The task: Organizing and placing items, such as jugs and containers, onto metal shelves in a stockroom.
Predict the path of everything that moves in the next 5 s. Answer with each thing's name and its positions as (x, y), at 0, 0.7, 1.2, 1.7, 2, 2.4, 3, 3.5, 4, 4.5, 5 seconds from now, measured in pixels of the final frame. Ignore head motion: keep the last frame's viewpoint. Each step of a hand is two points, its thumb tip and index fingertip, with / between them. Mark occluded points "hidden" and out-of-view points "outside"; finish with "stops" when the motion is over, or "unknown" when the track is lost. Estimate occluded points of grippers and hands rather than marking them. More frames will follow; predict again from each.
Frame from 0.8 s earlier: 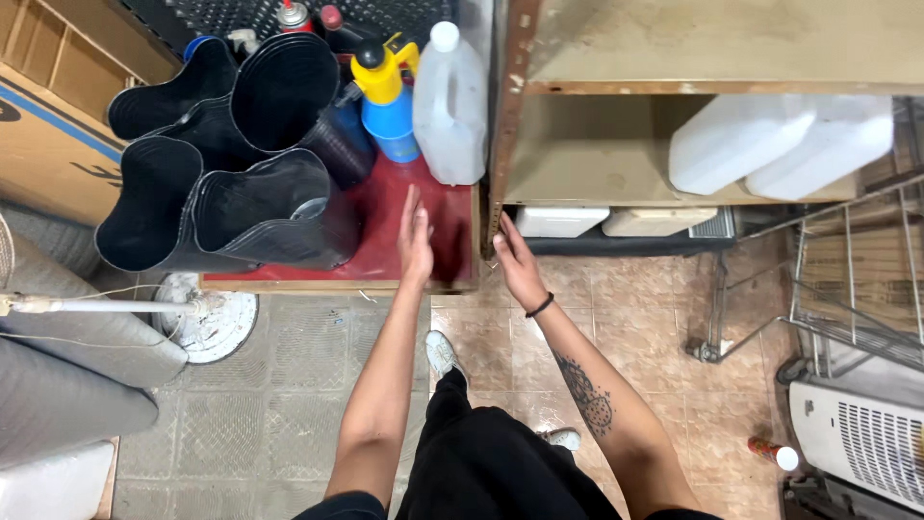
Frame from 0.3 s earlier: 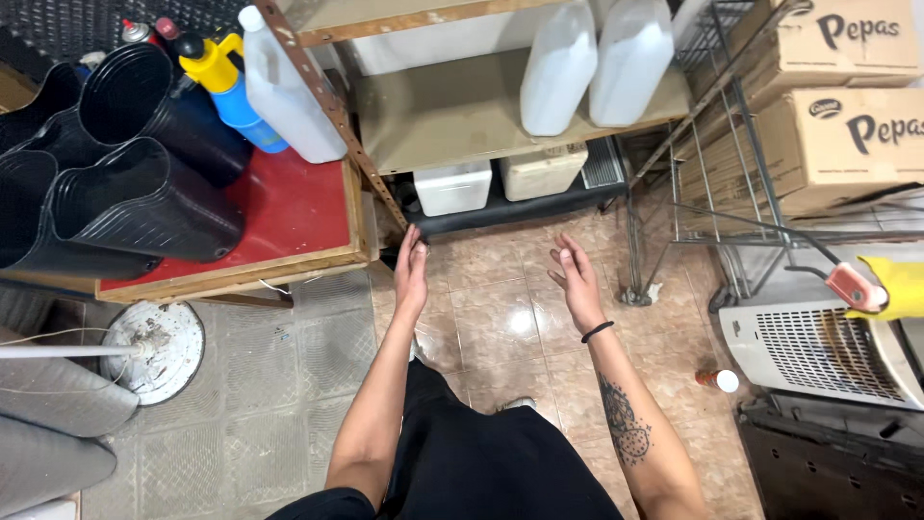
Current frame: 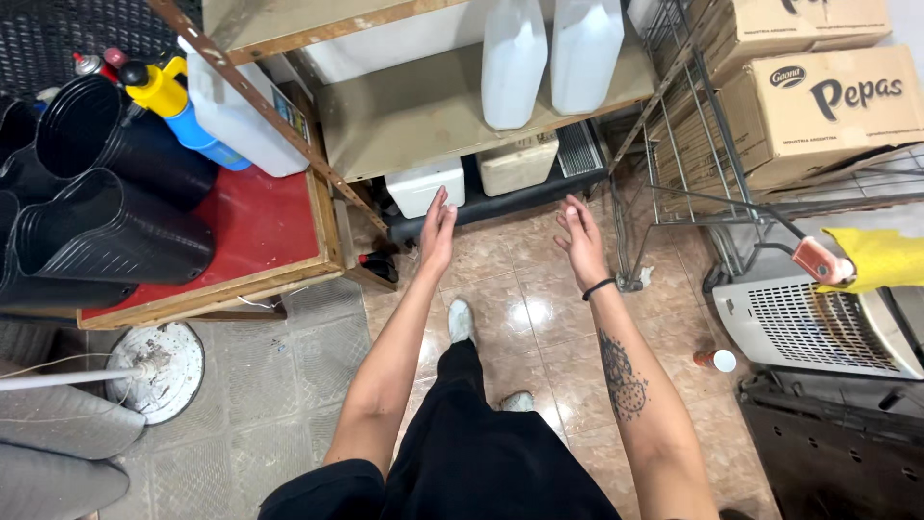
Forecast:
translucent plastic jug with white cap: (513, 64) (513, 64) (511, 84) (488, 174) (403, 222) (267, 238) (206, 173) (197, 186) stops
left hand: (452, 206)/(442, 184) (494, 78)/(484, 81) (479, 79)/(473, 85) (457, 205)/(452, 190) (376, 258)/(372, 240) (244, 283)/(244, 268) (200, 214)/(194, 203) (178, 246)/(171, 232) (313, 302)/(303, 273) (479, 211)/(474, 184) (544, 93)/(535, 77)
right hand: (571, 207)/(569, 195) (565, 77)/(562, 87) (545, 76)/(544, 79) (529, 196)/(527, 185) (444, 240)/(444, 223) (309, 243)/(315, 227) (231, 184)/(245, 170) (253, 206)/(260, 185) (475, 260)/(475, 231) (644, 227)/(648, 206) (633, 111)/(636, 107)

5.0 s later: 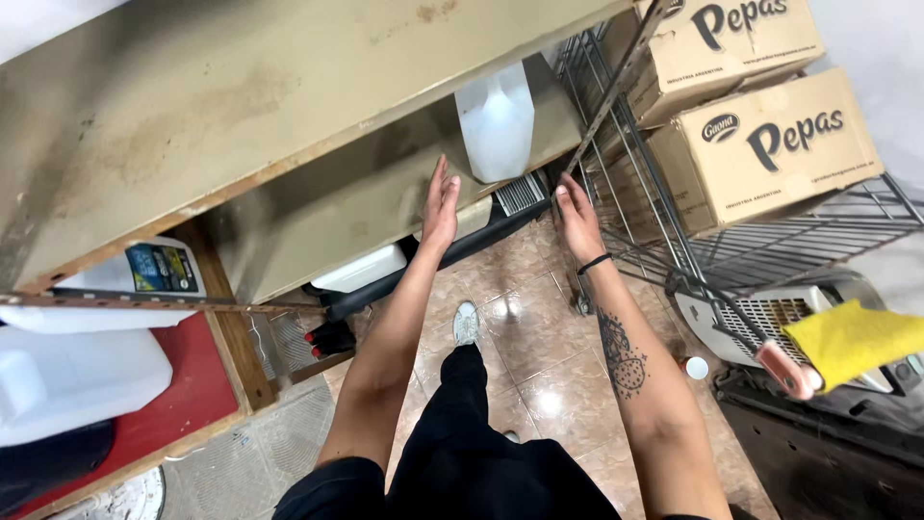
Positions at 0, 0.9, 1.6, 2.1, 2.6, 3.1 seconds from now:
translucent plastic jug with white cap: (495, 121) (494, 163) (326, 409) (178, 416) (130, 374) (118, 398)
left hand: (455, 177)/(442, 154) (461, 196)/(451, 170) (307, 465)/(291, 428) (162, 465)/(155, 435) (117, 421)/(117, 392) (112, 479)/(105, 450)
right hand: (558, 184)/(562, 172) (537, 193)/(537, 172) (382, 436)/(380, 392) (223, 421)/(230, 385) (177, 388)/(187, 354) (199, 405)/(202, 368)

